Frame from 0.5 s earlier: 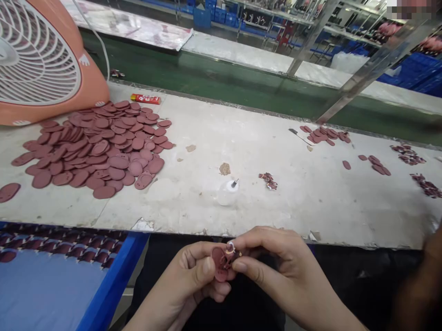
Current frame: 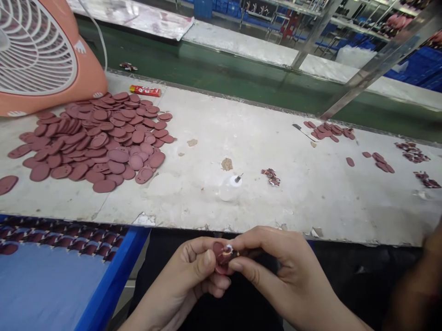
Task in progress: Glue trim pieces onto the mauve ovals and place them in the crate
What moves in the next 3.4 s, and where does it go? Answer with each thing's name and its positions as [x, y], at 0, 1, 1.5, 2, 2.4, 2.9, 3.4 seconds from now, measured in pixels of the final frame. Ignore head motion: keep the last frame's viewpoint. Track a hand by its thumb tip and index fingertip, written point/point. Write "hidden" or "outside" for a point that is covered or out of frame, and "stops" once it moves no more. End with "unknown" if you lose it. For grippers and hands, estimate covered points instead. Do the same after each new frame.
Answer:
mauve oval base: [220, 257] [210, 257] [211, 261] [212, 265] [214, 269] [213, 266] [200, 267]
small maroon and white trim figure: [229, 253] [217, 263] [217, 269] [218, 275] [219, 280] [216, 274] [206, 260]
left hand: [219, 249]/[229, 256] [208, 256]/[221, 253] unknown
right hand: [230, 261]/[225, 253] [222, 271]/[217, 268] unknown

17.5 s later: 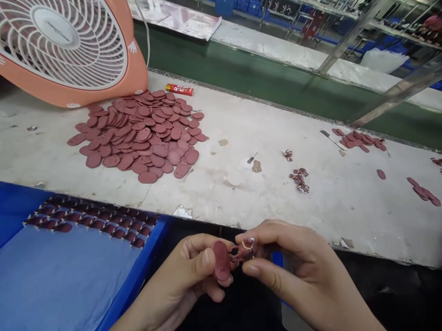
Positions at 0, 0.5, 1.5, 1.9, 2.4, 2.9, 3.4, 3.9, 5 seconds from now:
mauve oval base: [221, 261] [220, 261] [219, 251] [217, 252] [215, 267] [218, 257] [218, 249] [215, 249] [189, 250]
small maroon and white trim figure: [243, 250] [234, 257] [228, 254] [224, 257] [232, 297] [226, 275] [222, 259] [217, 230] [237, 207]
left hand: [220, 250]/[226, 271] [220, 248]/[228, 257] [220, 235]/[230, 250] [219, 237]/[227, 254] [223, 267]/[230, 266] [221, 244]/[230, 255] [218, 239]/[227, 248] [209, 234]/[226, 246] [182, 236]/[202, 237]
right hand: [242, 264]/[236, 250] [235, 268]/[220, 258] [238, 256]/[218, 260] [236, 257]/[223, 265] [238, 284]/[217, 277] unknown

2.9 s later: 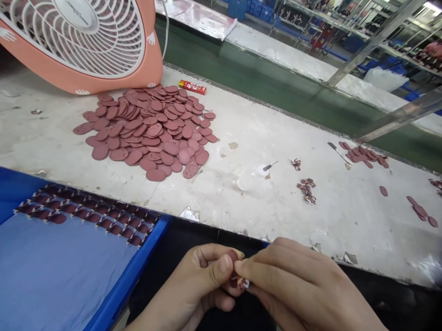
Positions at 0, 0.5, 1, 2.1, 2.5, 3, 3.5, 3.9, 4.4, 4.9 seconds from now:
mauve oval base: [233, 267] [230, 257] [229, 258] [205, 258] [222, 275] [235, 279] [235, 279] [236, 279] [233, 274] [233, 272]
small maroon and white trim figure: [243, 288] [236, 269] [231, 237] [252, 215] [268, 235] [267, 262] [251, 272] [249, 278] [245, 276] [245, 274]
left hand: [238, 254]/[244, 265] [231, 246]/[239, 256] [225, 241]/[238, 254] [200, 243]/[216, 244] [219, 264]/[231, 259] [235, 262]/[241, 267] [238, 257]/[239, 275] [238, 260]/[239, 284] [235, 254]/[239, 270] [234, 254]/[239, 271]

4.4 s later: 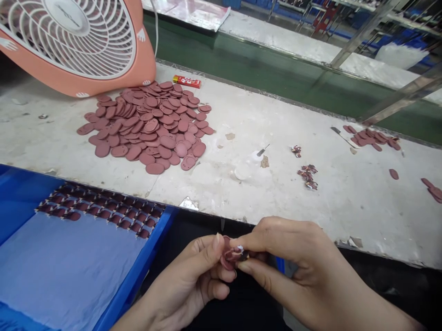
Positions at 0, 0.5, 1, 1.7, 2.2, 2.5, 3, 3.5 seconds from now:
mauve oval base: [227, 254] [227, 252] [226, 249] [225, 260] [229, 262] [226, 250] [226, 242] [224, 238]
small maroon and white trim figure: [236, 254] [236, 252] [232, 256] [238, 290] [235, 270] [233, 259] [231, 244] [230, 238]
left hand: [228, 236]/[234, 251] [227, 235]/[234, 252] [226, 238]/[234, 249] [232, 253]/[238, 254] [237, 262]/[239, 254] [231, 246]/[240, 246] [220, 226]/[231, 241] [217, 221]/[235, 234]
right hand: [246, 262]/[226, 262] [248, 259]/[227, 260] [246, 257]/[230, 264] [245, 276]/[228, 272] unknown

